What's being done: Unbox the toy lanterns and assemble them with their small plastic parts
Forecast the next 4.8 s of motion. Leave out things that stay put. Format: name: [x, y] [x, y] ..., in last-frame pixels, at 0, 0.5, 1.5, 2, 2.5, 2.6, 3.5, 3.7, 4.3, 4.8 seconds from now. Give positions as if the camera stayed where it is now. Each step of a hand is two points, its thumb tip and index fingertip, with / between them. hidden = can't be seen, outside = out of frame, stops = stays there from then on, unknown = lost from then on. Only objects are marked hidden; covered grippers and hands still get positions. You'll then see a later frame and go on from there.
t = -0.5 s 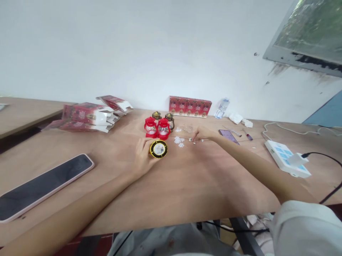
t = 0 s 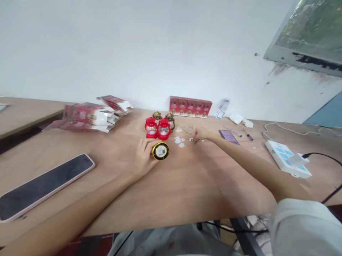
gold toy lantern: [160, 150] [159, 151] [168, 142] [168, 151] [167, 150] [168, 151] [169, 152] stops
right hand: [194, 142]/[194, 140] [186, 135]/[184, 137] [177, 139]/[175, 132] [173, 156]/[173, 144] [175, 157]/[175, 149] [175, 158]/[175, 149] [175, 159]/[177, 151] stops

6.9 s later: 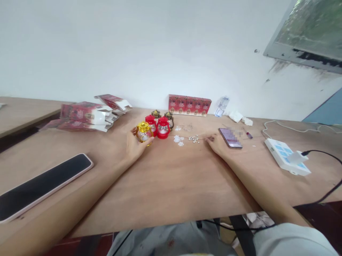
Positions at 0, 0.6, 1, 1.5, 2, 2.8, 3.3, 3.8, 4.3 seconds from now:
red lantern box: [206, 107] [206, 107] [203, 108] [210, 103] [174, 151] [177, 158] [176, 159] [174, 157] [172, 156]
left hand: [151, 138]/[138, 128] [152, 144]/[145, 132] [158, 151]/[159, 143] [158, 151]/[161, 144] [172, 159]/[170, 139] [172, 169]/[170, 148] [172, 169]/[170, 149] [174, 167]/[169, 147] [174, 165]/[169, 145]
right hand: [207, 138]/[206, 138] [177, 105]/[174, 91] [199, 109]/[208, 98] [210, 106]/[219, 99] [177, 158]/[180, 144] [175, 172]/[183, 145] [173, 170]/[177, 144] [185, 163]/[176, 141] [178, 163]/[174, 140]

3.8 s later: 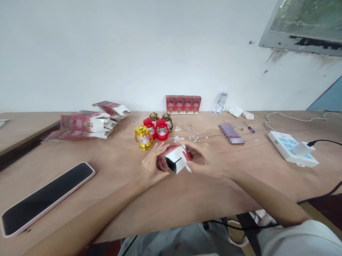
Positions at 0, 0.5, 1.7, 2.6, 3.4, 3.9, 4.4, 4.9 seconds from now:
gold toy lantern: hidden hidden hidden hidden [184, 149] [196, 139] [206, 129] [187, 155]
red lantern box: [173, 159] [171, 158] [203, 115] stops
red lantern box: [170, 105] [170, 105] [170, 105] [178, 98] [170, 152] [177, 153] [146, 131] [152, 140]
left hand: [175, 168]/[168, 149] [175, 166]/[168, 147] [173, 169]/[177, 166] [172, 169]/[176, 163] [165, 162]/[164, 145] [169, 165]/[173, 153] [149, 144]/[141, 134] [150, 146]/[155, 141]
right hand: [185, 164]/[174, 143] [178, 165]/[173, 141] [187, 102]/[188, 93] [182, 104]/[184, 90] [197, 148]/[189, 141] [188, 150]/[186, 152] [224, 121]/[224, 123] [194, 145]/[193, 136]

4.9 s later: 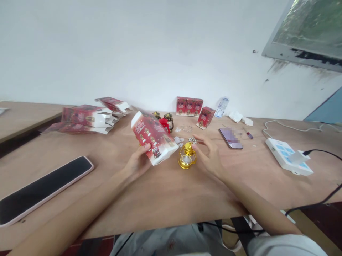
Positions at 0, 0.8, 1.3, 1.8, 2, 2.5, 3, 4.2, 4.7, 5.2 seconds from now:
red lantern box: [153, 138] [146, 138] [149, 137] [151, 139] [149, 142] [154, 140] [164, 132] [35, 144] [34, 150] [32, 158]
left hand: [152, 144]/[156, 140] [154, 148]/[154, 134] [150, 140]/[150, 135] [154, 145]/[157, 138] [152, 142]/[156, 138] [159, 141]/[154, 133] [174, 159]/[167, 133] [42, 140]/[23, 141] unknown
right hand: [194, 146]/[194, 137] [171, 151]/[177, 138] [177, 150]/[174, 128] [169, 156]/[163, 142] [171, 156]/[160, 146] [174, 153]/[170, 126] [153, 165]/[160, 129] [188, 152]/[185, 137] [187, 167]/[180, 144] [188, 155]/[184, 147]

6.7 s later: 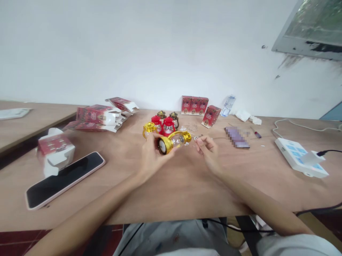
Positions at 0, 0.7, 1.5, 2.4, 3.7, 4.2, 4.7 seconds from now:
gold toy lantern: [174, 142] [174, 144] [173, 149] [170, 150] [173, 152] stops
left hand: [176, 148]/[164, 140] [166, 142]/[166, 138] [167, 141]/[166, 139] [175, 156]/[170, 141] [176, 160]/[170, 145] stops
right hand: [196, 141]/[195, 147] [188, 142]/[192, 143] [186, 152]/[189, 153] [200, 130]/[198, 129] [210, 138]/[215, 142] [215, 139]/[213, 140] [215, 139]/[216, 140]

